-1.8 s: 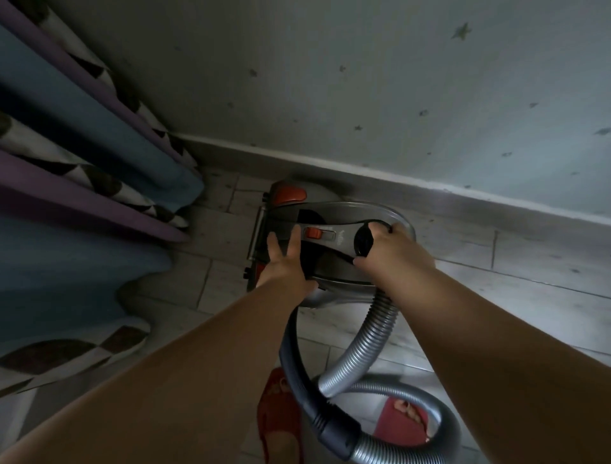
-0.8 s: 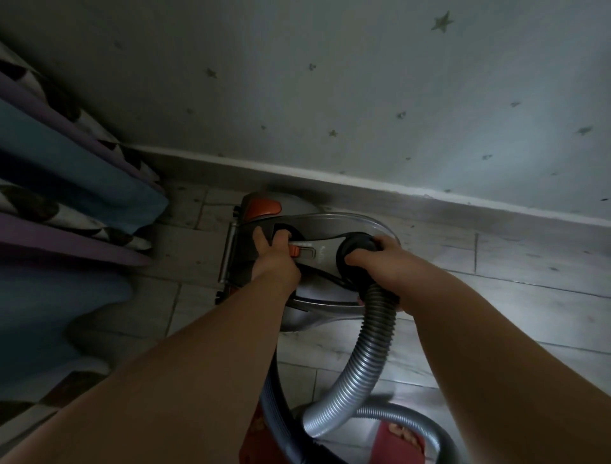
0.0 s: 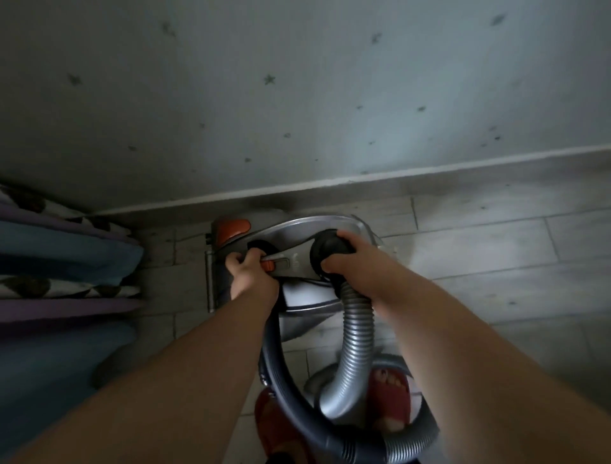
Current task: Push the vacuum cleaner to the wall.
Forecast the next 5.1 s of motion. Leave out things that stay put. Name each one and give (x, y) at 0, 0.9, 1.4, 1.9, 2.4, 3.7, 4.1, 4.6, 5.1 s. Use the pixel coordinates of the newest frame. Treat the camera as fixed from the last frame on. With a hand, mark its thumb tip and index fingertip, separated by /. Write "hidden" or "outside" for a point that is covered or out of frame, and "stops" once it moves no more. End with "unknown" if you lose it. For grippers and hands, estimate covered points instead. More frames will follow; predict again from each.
gray and orange vacuum cleaner: (291, 268) outside outside outside outside outside outside outside outside
gray ribbed hose with black nozzle: (342, 402) outside outside outside outside outside outside outside outside
left hand: (265, 282)/(268, 259) outside unknown
right hand: (323, 265)/(332, 230) outside unknown

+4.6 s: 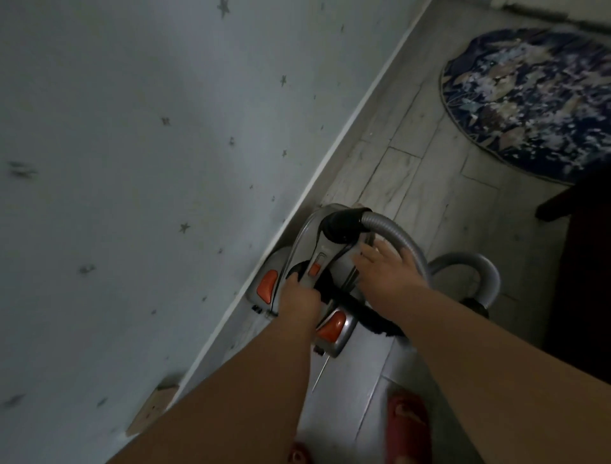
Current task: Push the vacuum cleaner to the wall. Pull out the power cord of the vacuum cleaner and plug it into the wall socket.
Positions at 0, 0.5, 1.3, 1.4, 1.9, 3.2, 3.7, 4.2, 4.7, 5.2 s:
black power cord with plug: hidden hidden hidden hidden hidden (315, 355) (304, 371) (292, 373) (249, 407) (269, 382)
left hand: (314, 283)/(300, 272) (281, 399)/(275, 371) (291, 363)/(288, 346) (297, 355)/(289, 335) (305, 347)/(293, 323) (309, 319)/(278, 316) (312, 358)/(314, 362) (297, 367)/(304, 362) (254, 402)/(270, 391) (296, 362)/(297, 367)
right hand: (365, 280)/(351, 244) (342, 399)/(338, 351) (310, 373)/(327, 360) (315, 364)/(324, 354) (326, 349)/(325, 345) (316, 354)/(311, 356) (308, 370)/(297, 373) (326, 355)/(320, 328) (303, 356)/(303, 352) (304, 359)/(304, 340)

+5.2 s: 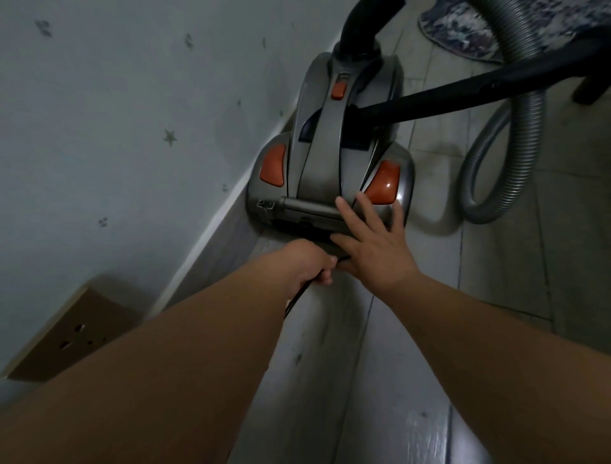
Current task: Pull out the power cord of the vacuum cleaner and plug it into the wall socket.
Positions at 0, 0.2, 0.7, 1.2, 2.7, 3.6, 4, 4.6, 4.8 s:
black power cord with plug: (296, 297) (282, 325) (237, 330) (300, 307) (265, 336) (311, 293) (255, 339) (325, 317) (303, 328)
left hand: (335, 257)/(336, 262) (326, 259)/(333, 265) (271, 295)/(294, 294) (331, 266)/(339, 271) (311, 260)/(324, 274) (343, 256)/(349, 267) (303, 276)/(314, 287) (347, 258)/(353, 266) (333, 260)/(342, 268)
right hand: (343, 268)/(337, 242) (353, 262)/(337, 220) (336, 261)/(332, 262) (365, 260)/(345, 231) (349, 268)/(330, 237) (339, 257)/(330, 253) (334, 265)/(332, 260) (340, 258)/(345, 271) (346, 260)/(331, 238)

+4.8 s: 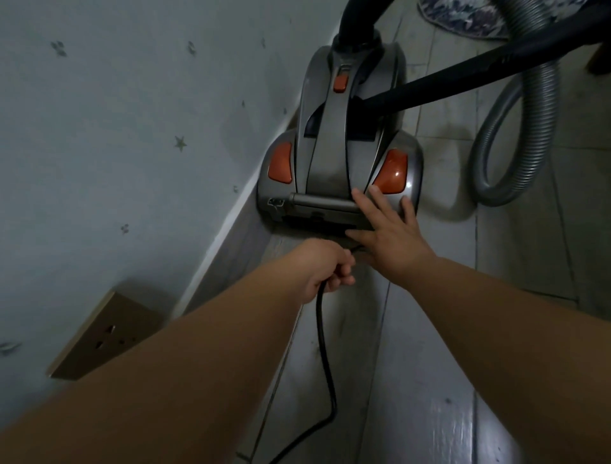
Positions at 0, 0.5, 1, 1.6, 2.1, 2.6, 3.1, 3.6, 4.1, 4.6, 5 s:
black power cord with plug: (321, 320) (287, 329) (322, 310) (281, 320) (318, 300) (281, 321) (302, 273) (302, 297) (257, 303) (305, 272) (341, 249)
left hand: (346, 252)/(355, 260) (307, 301)/(323, 303) (351, 255)/(360, 261) (314, 278)/(335, 286) (350, 258)/(360, 265) (327, 280)/(340, 291) (341, 236)/(346, 265) (338, 249)/(347, 258) (285, 280)/(302, 288) (364, 252)/(360, 267) (323, 255)/(331, 267)
right hand: (359, 252)/(342, 231) (346, 258)/(347, 258) (352, 254)/(355, 260) (347, 255)/(348, 257) (348, 254)/(347, 260) (351, 260)/(348, 259) (346, 256)/(349, 258) (349, 250)/(339, 229) (348, 255)/(345, 253) (351, 250)/(348, 253) (352, 255)/(343, 245)

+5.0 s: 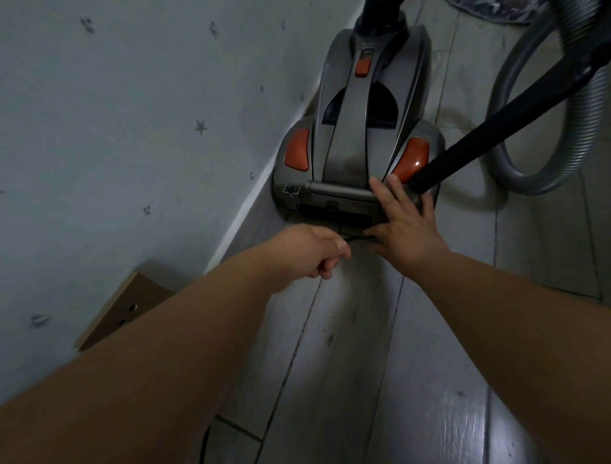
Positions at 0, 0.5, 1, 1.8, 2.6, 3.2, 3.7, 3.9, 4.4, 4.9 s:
black power cord with plug: (355, 239) (336, 244) outside outside outside outside outside outside outside (111, 344)
left hand: (341, 243)/(348, 256) (322, 251)/(336, 264) (299, 278)/(294, 236) (275, 362)/(281, 310) outside outside outside outside outside (64, 396)/(113, 366)
right hand: (368, 245)/(359, 234) (367, 247)/(357, 232) (354, 292)/(347, 240) (320, 346)/(313, 273) outside outside outside outside outside (64, 348)/(113, 377)

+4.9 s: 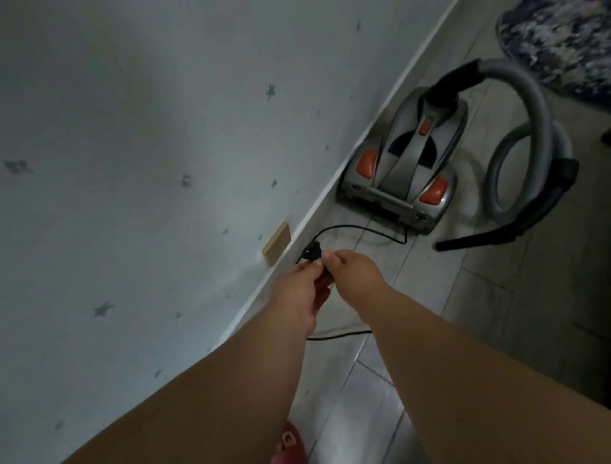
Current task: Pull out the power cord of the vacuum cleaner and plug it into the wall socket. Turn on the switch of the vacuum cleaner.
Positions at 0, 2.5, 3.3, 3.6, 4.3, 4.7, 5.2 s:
black power cord with plug: (313, 253) (382, 299) (382, 299) (382, 299) (382, 299) (382, 299) hidden
gray ribbed hose with black nozzle: (542, 177) (542, 177) (542, 177) (542, 177) (540, 186) (534, 188) (576, 135)
left hand: (319, 264)/(322, 260) (355, 235)/(361, 227) (500, 154)/(482, 164) (492, 125)/(473, 130) (495, 149)/(476, 152) (502, 151)/(483, 154) (565, 121)/(529, 130)
right hand: (324, 250)/(322, 263) (418, 221)/(411, 216) (576, 178)/(576, 183) (563, 177)/(578, 182) (548, 181)/(558, 184) (540, 186)/(560, 182) (595, 116)/(586, 138)

